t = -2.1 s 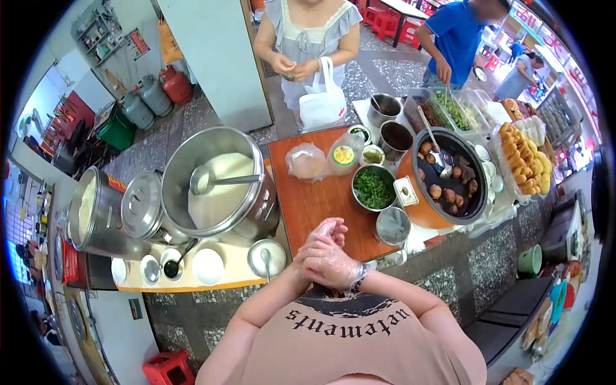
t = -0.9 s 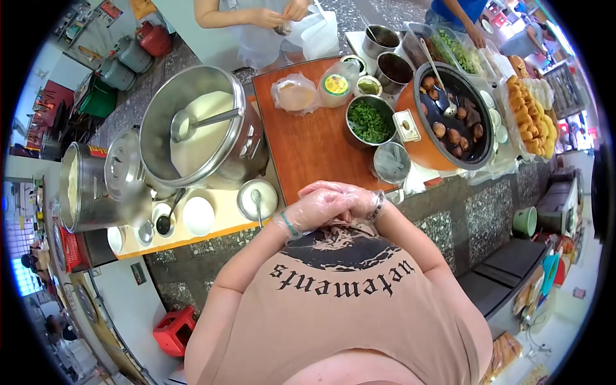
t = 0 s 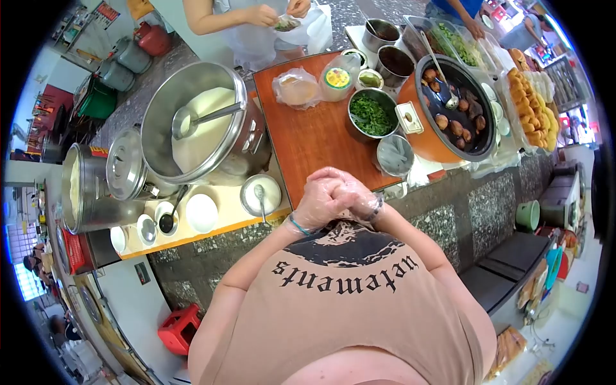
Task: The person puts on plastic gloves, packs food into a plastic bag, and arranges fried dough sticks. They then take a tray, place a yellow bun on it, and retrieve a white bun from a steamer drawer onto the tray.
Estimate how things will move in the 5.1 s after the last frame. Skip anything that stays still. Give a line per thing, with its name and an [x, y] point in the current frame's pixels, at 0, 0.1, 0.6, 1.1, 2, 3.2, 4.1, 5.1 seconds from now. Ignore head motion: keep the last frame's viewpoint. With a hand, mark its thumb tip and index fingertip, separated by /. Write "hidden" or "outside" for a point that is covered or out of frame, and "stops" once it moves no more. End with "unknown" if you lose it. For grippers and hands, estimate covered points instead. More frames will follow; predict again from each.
left hand: [352, 193]/[342, 197] [340, 178]/[335, 176] unknown
right hand: [323, 189]/[312, 180] [325, 181]/[315, 174] [317, 188]/[311, 187] [321, 184]/[313, 184] [326, 159]/[324, 182] [315, 195]/[306, 145] [317, 202]/[307, 154] [350, 78]/[350, 68]

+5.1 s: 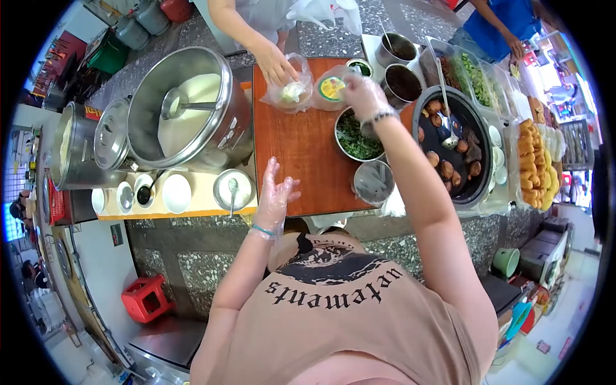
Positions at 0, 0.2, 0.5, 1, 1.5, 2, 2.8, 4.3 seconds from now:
bagged cup with yellow lid: [333, 90] [333, 90] [326, 80] [320, 61] [314, 2] [266, 23] [309, 91] [306, 81]
white tote bag: [325, 13] [325, 13] [325, 13] [307, 12] [296, 41] [264, 61] [271, 61] [276, 57]
left hand: [289, 179]/[273, 160] [289, 174]/[278, 159] [286, 135]/[281, 123] [320, 3]/outside [312, 70]/[316, 69] [284, 92]/[282, 94] [298, 97]/[302, 98] [281, 90]/[279, 92]
right hand: [338, 96]/[343, 84] [339, 77]/[361, 63] [332, 64]/[333, 70] [343, 41]/[340, 51] outside outside [311, 80]/[315, 80] [326, 80]/[328, 78]

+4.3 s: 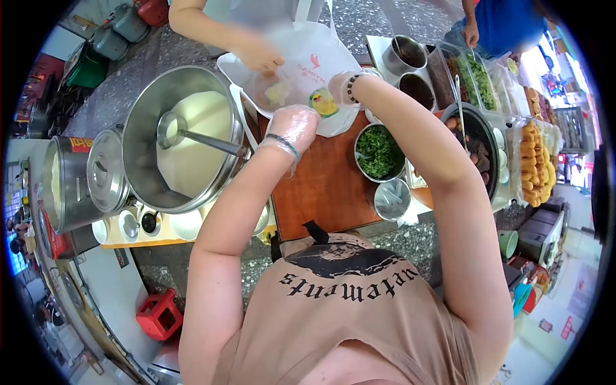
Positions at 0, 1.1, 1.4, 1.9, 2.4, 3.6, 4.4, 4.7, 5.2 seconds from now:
white tote bag: [294, 79] [321, 79] [321, 79] [321, 79] [321, 79] [321, 79] [321, 79] [321, 79] hidden
left hand: [307, 125]/[304, 126] [381, 216]/[389, 202] [442, 244]/[450, 230] [436, 276]/[442, 261] [365, 270]/[377, 261] [416, 286]/[418, 282] [494, 307]/[490, 308] [514, 277]/[511, 280] [535, 241]/[532, 244]
right hand: [346, 101]/[347, 97] [357, 274]/[348, 249] [400, 291]/[388, 275] [392, 310]/[390, 311] [367, 317]/[364, 308] [374, 313]/[369, 304] [464, 313]/[459, 311] [489, 285]/[484, 283] [516, 249]/[512, 247]

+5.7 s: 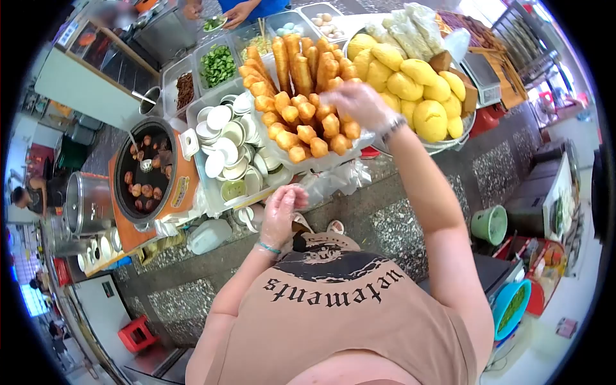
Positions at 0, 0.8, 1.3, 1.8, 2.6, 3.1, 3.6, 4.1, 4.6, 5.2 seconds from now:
fried dough stick: [301, 73] [282, 63] [280, 44] stops
fried dough stick: hidden hidden hidden hidden hidden [316, 93] [308, 61] [300, 58] hidden hidden
bunch of fried dough sticks: [306, 114] [306, 114] [306, 114] [303, 102] [315, 120] [316, 129] [314, 125] [303, 97] [305, 100] [313, 105]
left hand: [292, 192]/[302, 192] [258, 139]/[265, 137] [271, 114]/[264, 82] [286, 88]/[286, 74] [316, 116]/[307, 85] [306, 131]/[307, 106] [303, 130]/[304, 105] [291, 71]/[289, 65] [291, 79]/[279, 60] [322, 120]/[308, 92]
right hand: [326, 106]/[326, 105] [281, 63]/[276, 53] [297, 87]/[286, 72] [302, 86]/[300, 75] [329, 119]/[308, 94] [309, 85]/[309, 76] [303, 47]/[305, 42] [308, 71]/[308, 60] [313, 80]/[312, 76] [339, 116]/[317, 83]

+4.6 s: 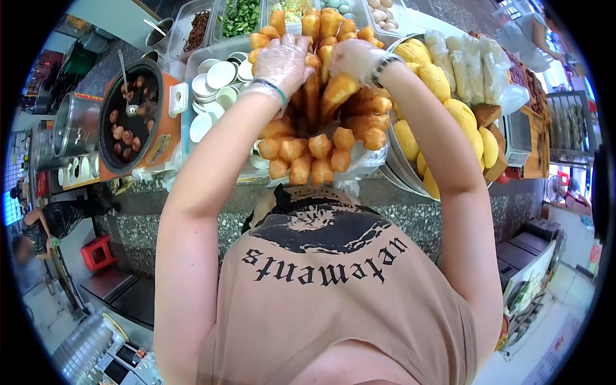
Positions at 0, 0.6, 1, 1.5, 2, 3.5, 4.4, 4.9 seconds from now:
bunch of fried dough sticks: [316, 101] [321, 119] [320, 95] [323, 83] stops
left hand: [308, 71]/[302, 42] [322, 142]/[320, 100] [292, 179]/[302, 119] [314, 137]/[320, 112] [319, 143]/[322, 117] [310, 137]/[309, 102] [266, 173]/[264, 133] [275, 182]/[302, 186]
right hand: [335, 82]/[336, 75] [343, 149]/[334, 97] [342, 130]/[341, 103] [309, 148]/[321, 138] [281, 156]/[286, 145] [321, 123]/[330, 124] [274, 168]/[276, 160] [260, 196]/[222, 209]

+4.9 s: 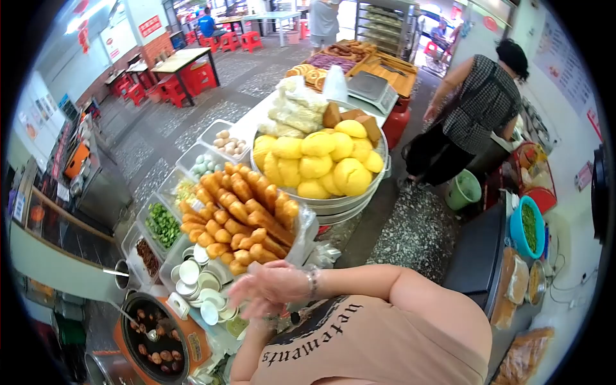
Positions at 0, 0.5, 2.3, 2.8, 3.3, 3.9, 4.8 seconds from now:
left hand: [255, 273]/[268, 263] [293, 247]/[307, 238] unknown
right hand: [249, 279]/[240, 302] [285, 296]/[289, 285] [304, 273]/[293, 280] [304, 264]/[306, 276] [308, 254]/[295, 261] [379, 260]/[365, 219] [460, 143]/[454, 136]

